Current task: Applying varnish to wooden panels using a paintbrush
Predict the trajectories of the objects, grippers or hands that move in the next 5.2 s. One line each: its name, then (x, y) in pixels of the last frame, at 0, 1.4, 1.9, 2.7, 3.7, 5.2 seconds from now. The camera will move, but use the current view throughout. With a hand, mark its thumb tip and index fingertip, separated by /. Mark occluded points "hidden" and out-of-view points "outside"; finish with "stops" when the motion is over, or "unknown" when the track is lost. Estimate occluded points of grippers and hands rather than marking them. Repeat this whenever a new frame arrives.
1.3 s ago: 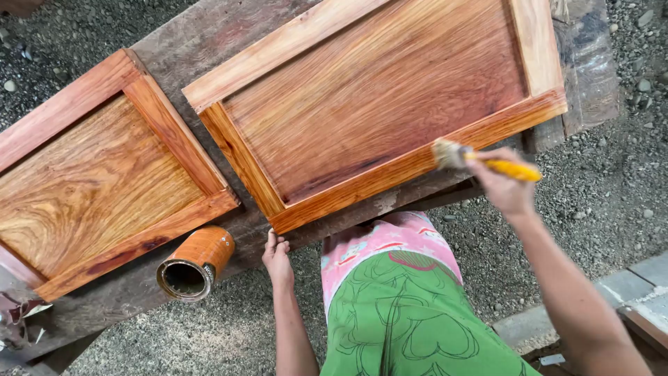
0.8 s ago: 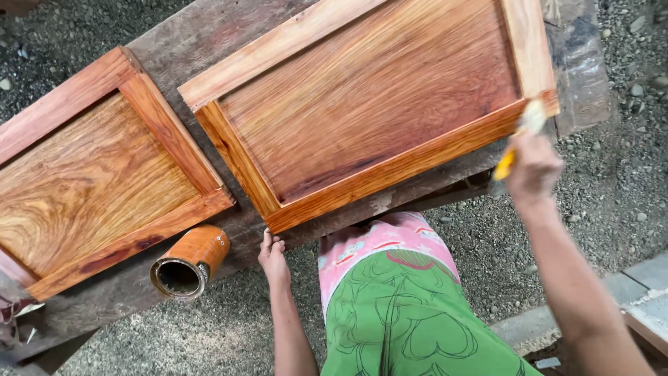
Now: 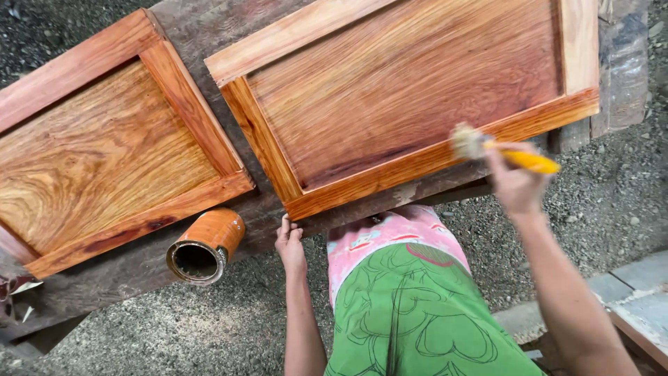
yellow-handled paintbrush: (503, 153) (520, 148) (632, 118) (657, 107) (338, 219) (348, 237)
right hand: (490, 150)/(499, 146) (507, 145)/(509, 145) (609, 114)/(621, 111) (641, 101)/(662, 97) (336, 225)/(333, 223) (343, 240)/(344, 241)

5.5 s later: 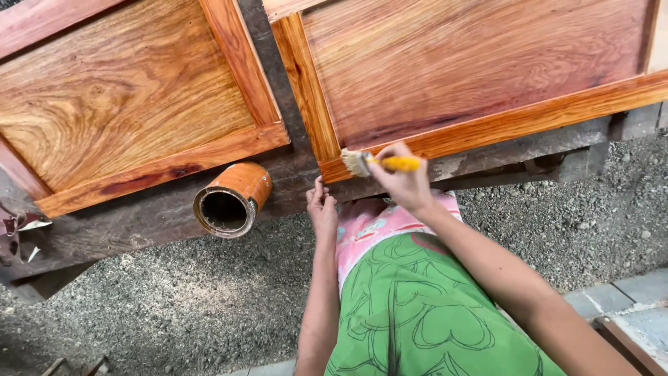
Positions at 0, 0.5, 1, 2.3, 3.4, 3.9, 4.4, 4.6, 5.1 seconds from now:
yellow-handled paintbrush: (380, 163) (581, 116) outside outside (286, 229) (283, 227) (274, 220) (280, 227) (300, 222)
open orange varnish can: (233, 198) (233, 198) (233, 198) (236, 198) (278, 207) (276, 207) (273, 207) (274, 202) (279, 200)
left hand: (333, 203)/(320, 176) (330, 197)/(318, 176) (328, 197)/(315, 179) (272, 188)/(239, 219) (336, 242)/(285, 261) unknown
right hand: (369, 164)/(376, 161) (561, 108)/(582, 108) outside outside (289, 242)/(282, 232) (283, 232)/(289, 228) (275, 234)/(284, 222) (279, 247)/(272, 235) (294, 224)/(302, 227)

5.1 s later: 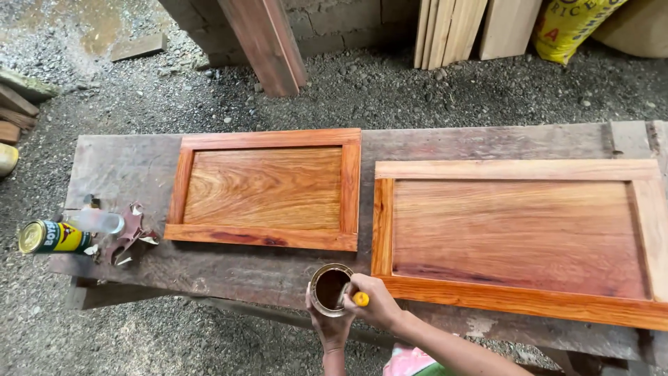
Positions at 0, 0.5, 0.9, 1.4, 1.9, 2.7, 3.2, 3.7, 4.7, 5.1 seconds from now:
yellow-handled paintbrush: (352, 297) (363, 304) (376, 303) (368, 276) (382, 279) (367, 310) (609, 246) outside outside outside
open orange varnish can: (332, 289) (335, 293) (343, 290) (344, 292) (345, 291) (329, 294) (322, 290) (312, 293) stops
left hand: (356, 304)/(309, 291) (355, 306)/(316, 285) (359, 306)/(314, 289) (361, 305)/(318, 290) (361, 304)/(318, 289) (347, 305)/(316, 292) (356, 293)/(317, 292) (365, 312)/(363, 313) (369, 317)/(363, 306) (374, 317)/(361, 303)
right hand: (345, 298)/(352, 300) (354, 302)/(361, 305) (365, 303)/(377, 303) (355, 262)/(365, 274) (375, 259)/(385, 275) (354, 313)/(362, 314) (599, 246)/(601, 242) outside outside outside

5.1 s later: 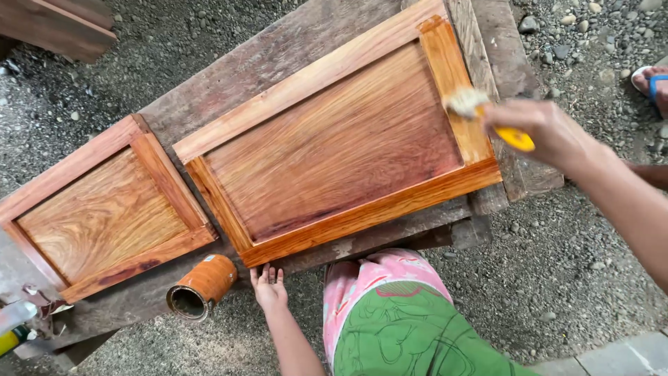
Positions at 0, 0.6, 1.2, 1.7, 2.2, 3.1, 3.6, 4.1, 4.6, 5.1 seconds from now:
yellow-handled paintbrush: (490, 120) (491, 164) (467, 37) (491, 116) outside (336, 51) outside outside (181, 146) (384, 35)
left hand: (264, 276)/(252, 267) (263, 276)/(251, 267) (265, 275)/(250, 270) (265, 273)/(246, 267) (266, 273)/(248, 266) (263, 272)/(246, 266) (263, 271)/(245, 265) (269, 262)/(252, 256) (273, 271)/(261, 260) (278, 272)/(267, 259)
right hand: (496, 133)/(487, 134) (513, 186)/(488, 168) (462, 47)/(461, 40) (493, 125)/(488, 125) outside (334, 64)/(331, 57) outside outside (177, 147)/(176, 148) (379, 35)/(380, 29)

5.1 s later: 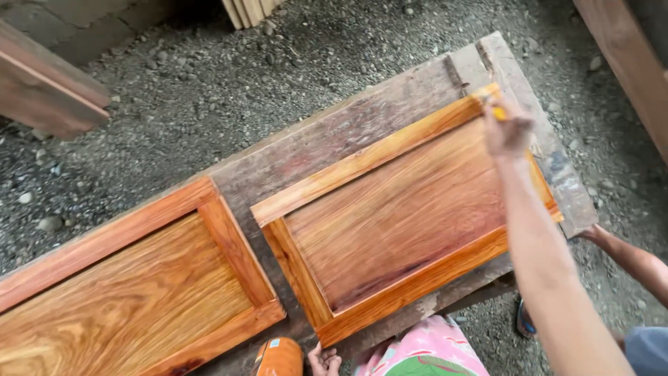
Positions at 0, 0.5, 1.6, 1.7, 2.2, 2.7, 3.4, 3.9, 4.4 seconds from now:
yellow-handled paintbrush: (494, 106) (370, 175) (387, 160) (340, 186) (339, 176) (375, 153) (269, 215) (262, 218) (334, 186)
right hand: (488, 106)/(490, 102) (361, 174)/(363, 174) (380, 160)/(385, 165) (332, 190)/(339, 194) (332, 172)/(339, 172) (375, 161)/(372, 159) (259, 215)/(265, 215) (260, 226)/(257, 220) (330, 192)/(330, 186)

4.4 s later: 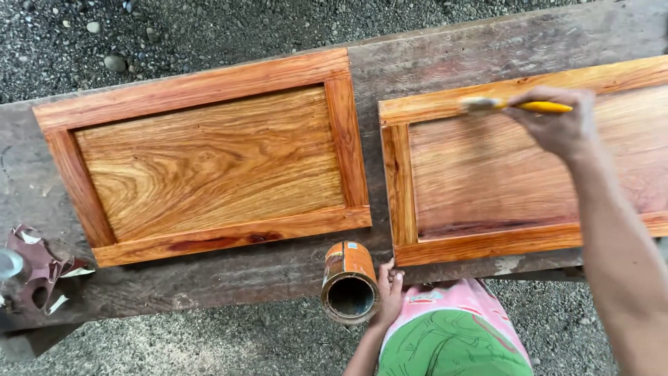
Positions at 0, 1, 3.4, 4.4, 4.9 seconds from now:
yellow-handled paintbrush: (514, 106) (413, 105) (654, 64) outside outside
left hand: (399, 273)/(395, 260) (398, 274)/(395, 260) (381, 280)/(376, 263) (401, 295)/(391, 284) (408, 297)/(397, 288)
right hand: (503, 112)/(510, 104) (406, 96)/(414, 105) (649, 95)/(662, 62) unknown

